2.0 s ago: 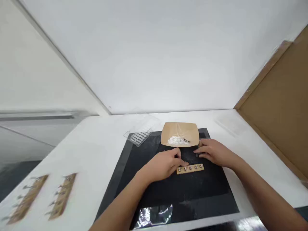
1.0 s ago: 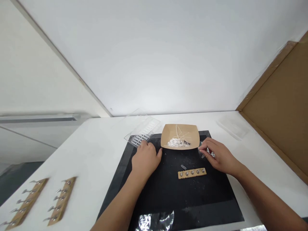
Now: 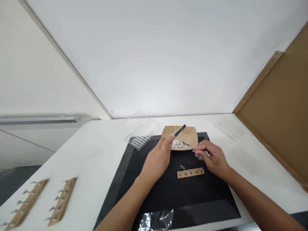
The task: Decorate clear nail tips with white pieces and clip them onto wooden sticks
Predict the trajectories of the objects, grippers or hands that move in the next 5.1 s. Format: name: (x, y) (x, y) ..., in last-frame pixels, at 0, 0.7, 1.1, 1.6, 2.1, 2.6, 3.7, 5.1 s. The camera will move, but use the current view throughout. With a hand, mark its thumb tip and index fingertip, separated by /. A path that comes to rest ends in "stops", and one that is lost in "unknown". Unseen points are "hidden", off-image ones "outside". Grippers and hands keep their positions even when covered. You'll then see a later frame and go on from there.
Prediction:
black nail file: (177, 133) (193, 147) (191, 148) (180, 142) (179, 143) (187, 149) (180, 140) (179, 140)
clear nail tip: (193, 151) (189, 158) (188, 158) (193, 149) (192, 149) (192, 148) (182, 141) (179, 144)
left hand: (170, 145)/(173, 138) (187, 161)/(188, 161) (186, 160)/(187, 165) (177, 156)/(177, 148) (172, 153)/(172, 154) (180, 160)/(189, 152) (176, 148)/(176, 150) (175, 148)/(177, 151)
right hand: (198, 150)/(194, 152) (191, 159)/(191, 161) (190, 162)/(189, 162) (196, 148)/(196, 151) (195, 148)/(197, 152) (196, 147)/(197, 152) (184, 139)/(185, 145) (181, 141)/(184, 147)

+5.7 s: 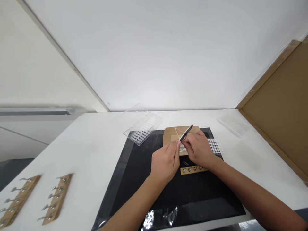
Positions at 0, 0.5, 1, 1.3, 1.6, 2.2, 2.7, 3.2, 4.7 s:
black nail file: (185, 135) (184, 133) (185, 136) (185, 133) (185, 132) (184, 134) (182, 132) (159, 132) (157, 133)
clear nail tip: (182, 141) (192, 136) (188, 135) (188, 133) (186, 133) (185, 134) (185, 140) (186, 149) (189, 154)
left hand: (179, 144)/(181, 146) (180, 143)/(180, 140) (182, 146)/(183, 143) (181, 144)/(183, 141) (181, 144)/(184, 142) (182, 145)/(185, 143) (178, 142)/(180, 139) (158, 139)/(157, 139) (191, 157)/(191, 157)
right hand: (184, 139)/(187, 145) (193, 138)/(195, 141) (190, 135)/(192, 140) (188, 134)/(191, 140) (187, 134)/(190, 140) (187, 135)/(190, 141) (187, 140)/(189, 145) (188, 148)/(193, 152) (188, 156)/(193, 153)

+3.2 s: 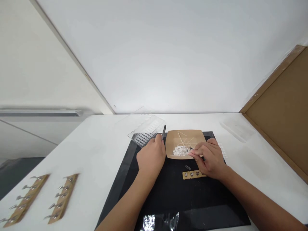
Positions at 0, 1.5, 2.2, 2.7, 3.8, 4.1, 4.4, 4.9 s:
clear nail tip: (189, 153) (192, 159) (188, 171) (186, 174) stops
left hand: (162, 142)/(160, 142) (194, 161)/(194, 161) (176, 142)/(174, 152) (170, 145)/(172, 153) (170, 149)/(174, 154) stops
right hand: (191, 152)/(196, 156) (191, 161)/(196, 157) (184, 178)/(189, 168) (182, 185)/(189, 172) (183, 187)/(188, 173) (184, 179)/(190, 177) (185, 176)/(189, 178) (194, 165)/(194, 165)

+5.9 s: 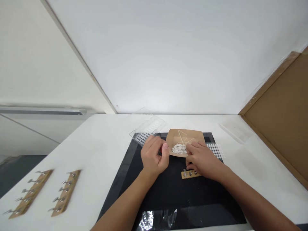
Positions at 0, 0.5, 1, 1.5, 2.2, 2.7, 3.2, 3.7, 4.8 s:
black nail file: (159, 139) (158, 143) (160, 147) (181, 132) (191, 137) (191, 137) (189, 137) (188, 137) (192, 143)
clear nail tip: (187, 156) (192, 150) (195, 144) (190, 145) (188, 146) (187, 146) (190, 140) stops
left hand: (165, 143)/(168, 150) (159, 147)/(154, 153) (151, 153)/(150, 157) (173, 144)/(174, 142) (184, 148)/(184, 153) (183, 149)/(183, 150) (183, 151)/(183, 153) (182, 150)/(182, 155) (185, 153)/(184, 158)
right hand: (186, 168)/(190, 167) (195, 150)/(194, 152) (197, 145)/(196, 147) (195, 147)/(198, 153) (191, 145)/(192, 150) (191, 144)/(192, 150) (192, 140)/(194, 147) (191, 140)/(194, 147) (193, 139)/(196, 146)

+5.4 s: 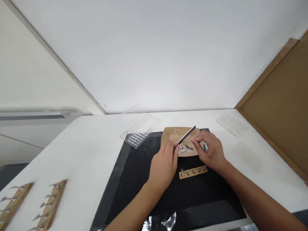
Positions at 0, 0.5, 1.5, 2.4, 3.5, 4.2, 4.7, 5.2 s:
black nail file: (185, 137) (187, 137) (186, 137) (164, 129) stops
clear nail tip: (191, 140) (187, 142) (183, 144) (186, 147) (192, 160) (191, 161) (190, 170) (189, 171)
left hand: (178, 147)/(178, 145) (181, 149)/(186, 143) (181, 149)/(186, 143) (169, 141)/(170, 141) (189, 161)/(188, 152) (191, 163)/(185, 156) (184, 160)/(185, 159) (186, 167)/(186, 169)
right hand: (194, 140)/(196, 146) (189, 140)/(191, 146) (187, 140)/(191, 147) (189, 147)/(193, 153) (192, 164)/(197, 170) (189, 164)/(192, 161) (189, 180)/(194, 169) (185, 180)/(192, 169)

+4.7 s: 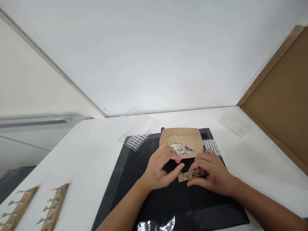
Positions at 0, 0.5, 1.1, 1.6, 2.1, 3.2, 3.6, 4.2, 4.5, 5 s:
clear nail tip: hidden hidden hidden hidden hidden hidden hidden (203, 157) (203, 156) (207, 147)
left hand: (181, 163)/(182, 162) (184, 170)/(184, 172) (184, 170)/(183, 171) (186, 170)/(186, 172) (188, 175)/(184, 180) (180, 163)/(177, 171) (180, 162)/(177, 171) (178, 160)/(180, 165) (178, 159)/(178, 166) (154, 146)/(153, 144)
right hand: (187, 184)/(193, 172) (184, 183)/(191, 171) (184, 182)/(190, 171) (184, 181)/(191, 172) (185, 176)/(191, 173) (186, 183)/(194, 179) (186, 181)/(192, 180) (208, 152)/(211, 153) (204, 156)/(206, 155) (209, 145)/(210, 149)

